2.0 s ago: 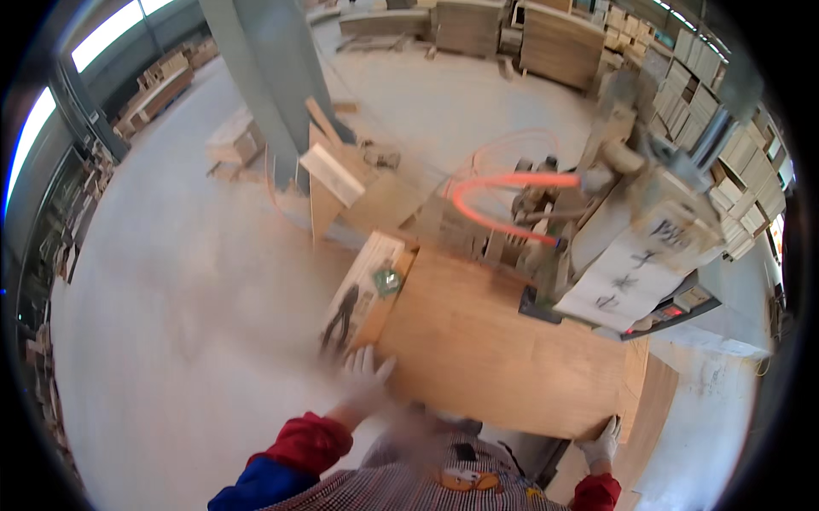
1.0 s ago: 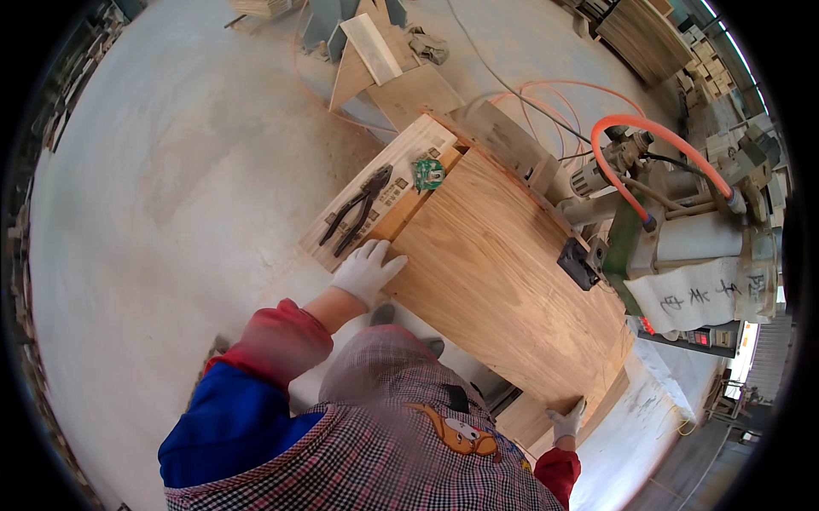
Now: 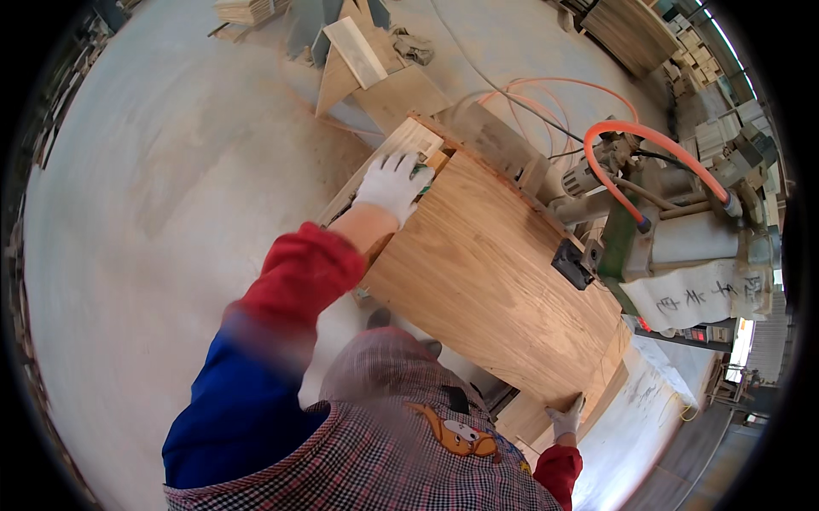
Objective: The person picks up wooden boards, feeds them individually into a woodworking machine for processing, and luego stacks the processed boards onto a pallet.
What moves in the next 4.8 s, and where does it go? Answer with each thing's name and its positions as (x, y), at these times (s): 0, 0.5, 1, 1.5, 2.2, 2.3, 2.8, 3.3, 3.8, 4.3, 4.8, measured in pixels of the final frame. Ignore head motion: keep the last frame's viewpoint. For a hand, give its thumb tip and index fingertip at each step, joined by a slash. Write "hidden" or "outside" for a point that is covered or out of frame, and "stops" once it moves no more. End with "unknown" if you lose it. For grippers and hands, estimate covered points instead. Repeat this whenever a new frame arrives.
wooden board: (493, 281) (490, 281) (494, 283) (497, 286) (503, 278) (506, 279) (501, 280) (507, 288) (509, 295) stops
green tape measure: (420, 176) (399, 144) (400, 146) stops
left hand: (416, 200)/(428, 169) (403, 158)/(398, 124) (397, 166)/(390, 132) (387, 210)/(389, 181) (374, 288)/(388, 257) (376, 288)/(390, 254) (365, 285)/(384, 246) (359, 284)/(382, 247) (357, 280)/(381, 241) stops

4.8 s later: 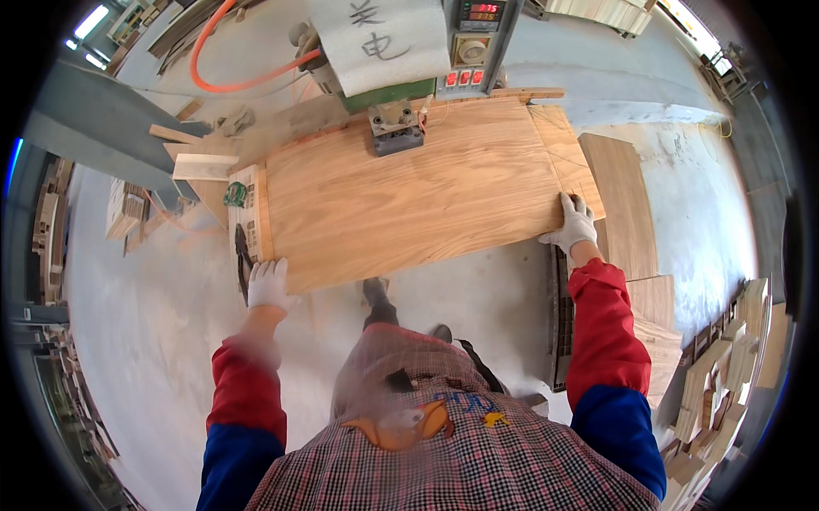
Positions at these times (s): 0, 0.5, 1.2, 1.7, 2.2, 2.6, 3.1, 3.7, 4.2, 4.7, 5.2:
wooden board: (412, 195) (414, 195) (427, 207) (502, 264) (570, 351) (598, 369) (653, 347) stops
wooden board: (623, 204) (623, 204) (623, 204) (623, 204) (623, 204) (623, 204) (623, 204) (652, 200) (635, 203) (686, 250) (625, 275)
left hand: (296, 296)/(282, 259) (294, 297)/(282, 259) (328, 326)/(316, 282) (359, 301)/(370, 294) (490, 314)/(492, 296) (542, 335)/(539, 327) (592, 342)/(581, 333) (589, 259)/(577, 255) (563, 235)/(550, 238) (592, 273)/(584, 277) (520, 290)/(506, 287)

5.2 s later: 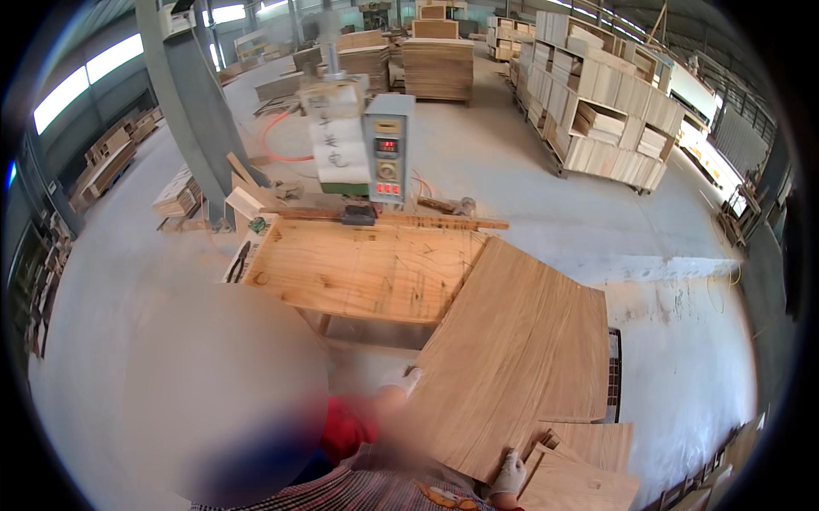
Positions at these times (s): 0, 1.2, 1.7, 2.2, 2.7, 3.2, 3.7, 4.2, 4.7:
wooden board: (493, 351) (380, 280) (384, 271) (376, 269) (362, 271) stops
left hand: (421, 371)/(415, 371) (307, 346)/(305, 323) (293, 326)/(284, 303) (290, 317)/(282, 292) (278, 314)/(276, 284) stops
right hand: (515, 451)/(503, 464) (390, 344)/(390, 343) (486, 344)/(515, 305) (497, 347)/(526, 310) (483, 350)/(514, 311) (480, 347)/(509, 310) (480, 348)/(510, 310) (482, 351)/(512, 315) (469, 346)/(501, 310)

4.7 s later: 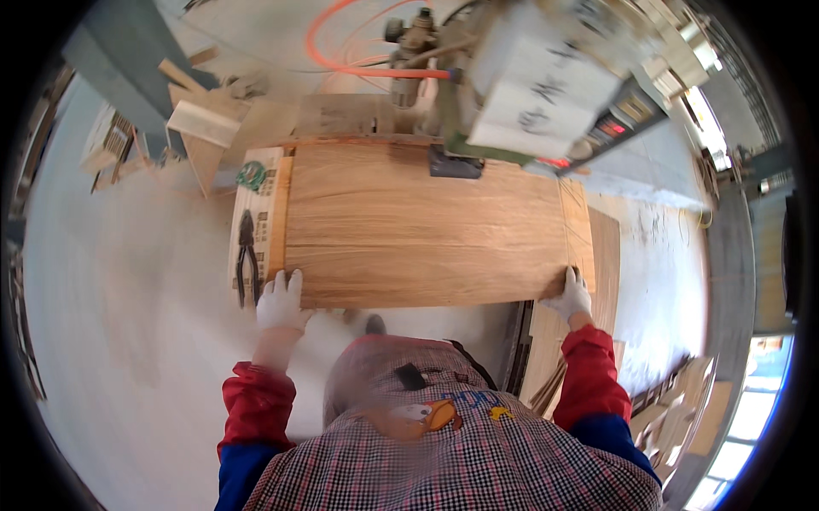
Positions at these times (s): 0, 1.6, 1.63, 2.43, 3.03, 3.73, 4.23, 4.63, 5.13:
left hand: (311, 312)/(296, 270) (293, 302)/(279, 262) (292, 302)/(280, 262) (302, 302)/(289, 264) (297, 305)/(285, 266) unknown

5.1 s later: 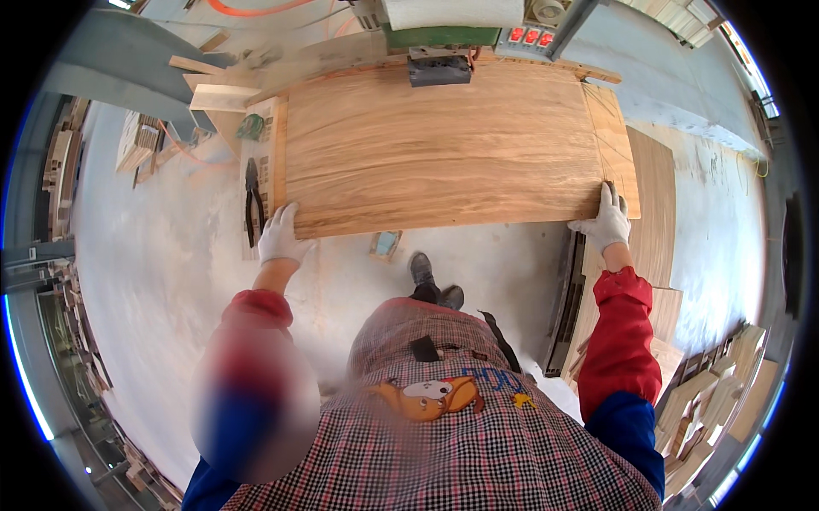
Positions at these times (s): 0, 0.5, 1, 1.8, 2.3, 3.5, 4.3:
wooden board: (442, 151) (425, 148) (436, 142) (451, 142) (430, 142) (453, 150) (476, 153)
left hand: (310, 240)/(294, 204) (319, 241)/(302, 206) (333, 237)/(314, 206) (331, 236)/(313, 208) (320, 241)/(304, 197) (311, 240)/(298, 197) (311, 235)/(298, 194)
right hand: (577, 227)/(608, 183) (581, 224)/(610, 183) (606, 227)/(626, 182) (615, 233)/(631, 189) (581, 225)/(610, 183) (571, 227)/(604, 181) (567, 226)/(603, 181)

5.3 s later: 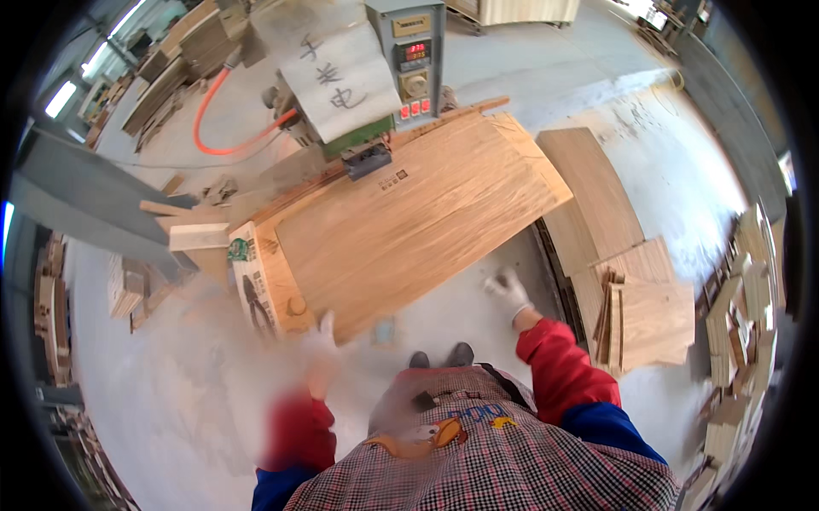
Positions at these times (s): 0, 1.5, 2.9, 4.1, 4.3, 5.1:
wooden board: (412, 227) (677, 331) (679, 309) stops
wooden board: (591, 194) (591, 194) (578, 186) (642, 215) (611, 232) (432, 239)
left hand: (351, 347)/(328, 313) (558, 326)/(559, 311) (554, 238)/(544, 243) (602, 174)/(600, 175) (543, 246)/(542, 245) (452, 333)/(456, 331)
right hand: (499, 270)/(496, 268) (601, 401)/(592, 402) (619, 240)/(625, 242) (717, 292)/(725, 285) (706, 285)/(713, 270) (561, 268)/(567, 218)

